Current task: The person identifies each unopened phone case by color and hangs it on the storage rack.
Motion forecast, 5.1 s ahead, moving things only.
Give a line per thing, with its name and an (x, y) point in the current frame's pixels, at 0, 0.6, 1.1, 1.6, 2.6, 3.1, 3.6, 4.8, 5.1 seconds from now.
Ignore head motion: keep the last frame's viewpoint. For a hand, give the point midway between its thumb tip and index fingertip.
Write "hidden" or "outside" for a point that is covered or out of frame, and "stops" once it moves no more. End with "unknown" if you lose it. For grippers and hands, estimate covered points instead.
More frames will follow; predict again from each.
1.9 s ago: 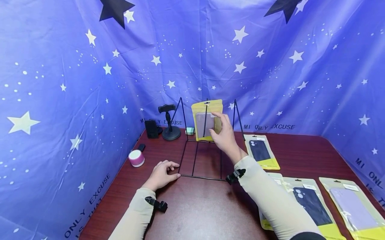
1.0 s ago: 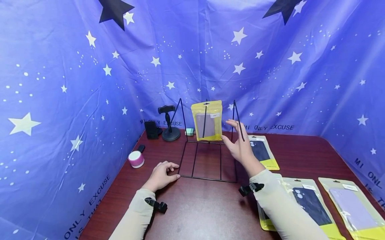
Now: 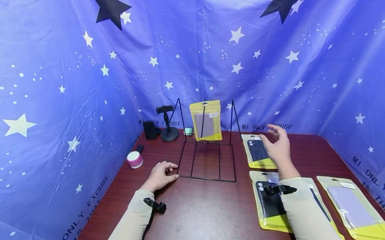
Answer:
black phone case in yellow pouch: (258, 151) (258, 151) (258, 151) (258, 151) (258, 150) (263, 145) (264, 139) (276, 123) (283, 120)
right hand: (268, 130) (272, 145) (270, 152) (269, 155) (270, 156) (273, 148) (272, 143) (285, 122) (293, 120)

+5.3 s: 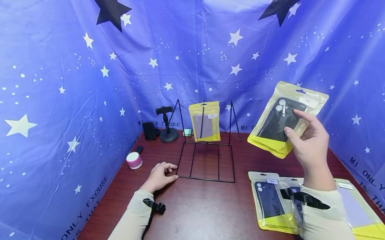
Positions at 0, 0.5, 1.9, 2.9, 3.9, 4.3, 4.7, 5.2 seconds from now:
black phone case in yellow pouch: (286, 120) (285, 127) (265, 147) (250, 158) (240, 162) (237, 159) (236, 152) (233, 141)
right hand: (295, 120) (297, 125) (279, 140) (263, 153) (249, 156) (248, 152) (246, 144) (243, 133)

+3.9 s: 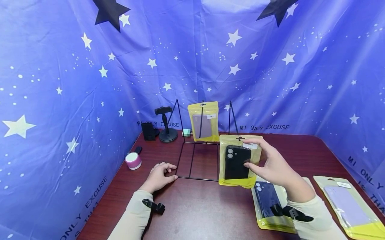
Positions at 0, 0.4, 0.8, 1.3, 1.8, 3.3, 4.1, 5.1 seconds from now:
black phone case in yellow pouch: (239, 161) (236, 159) (235, 152) (232, 141) (231, 133) (231, 122) stops
right hand: (248, 155) (246, 152) (244, 144) (242, 133) (241, 123) (240, 115) (242, 116) (274, 137)

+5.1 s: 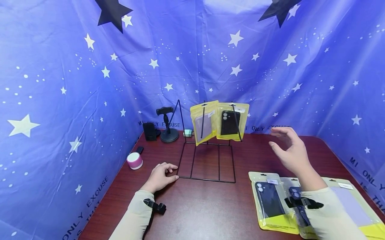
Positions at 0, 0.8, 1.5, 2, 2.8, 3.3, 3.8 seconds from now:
right hand: (276, 137) (313, 157) (338, 169) (345, 172) (343, 178) (346, 181) (351, 182)

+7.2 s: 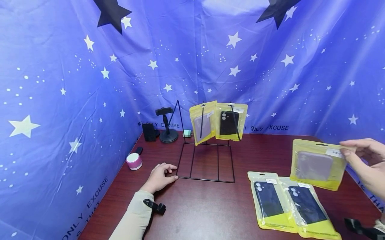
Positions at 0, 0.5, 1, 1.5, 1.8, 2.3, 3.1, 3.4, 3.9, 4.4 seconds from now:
lilac phone case in yellow pouch: (316, 165) (292, 154) (274, 157) (245, 162) (232, 161) (216, 162) (203, 158) (201, 154) (199, 151) (199, 152)
right hand: (348, 146) (326, 138) (302, 139) (271, 144) (256, 143) (237, 144) (220, 144) (219, 142) (218, 140) (217, 139)

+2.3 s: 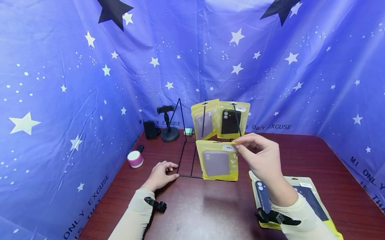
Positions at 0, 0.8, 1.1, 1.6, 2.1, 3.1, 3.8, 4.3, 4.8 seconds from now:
lilac phone case in yellow pouch: (218, 161) (204, 157) (203, 153) (200, 150) (200, 151) (202, 145) (203, 132) (204, 129) (204, 129)
right hand: (240, 144) (222, 143) (220, 141) (219, 139) (219, 138) (216, 132) (217, 121) (216, 116) (216, 116)

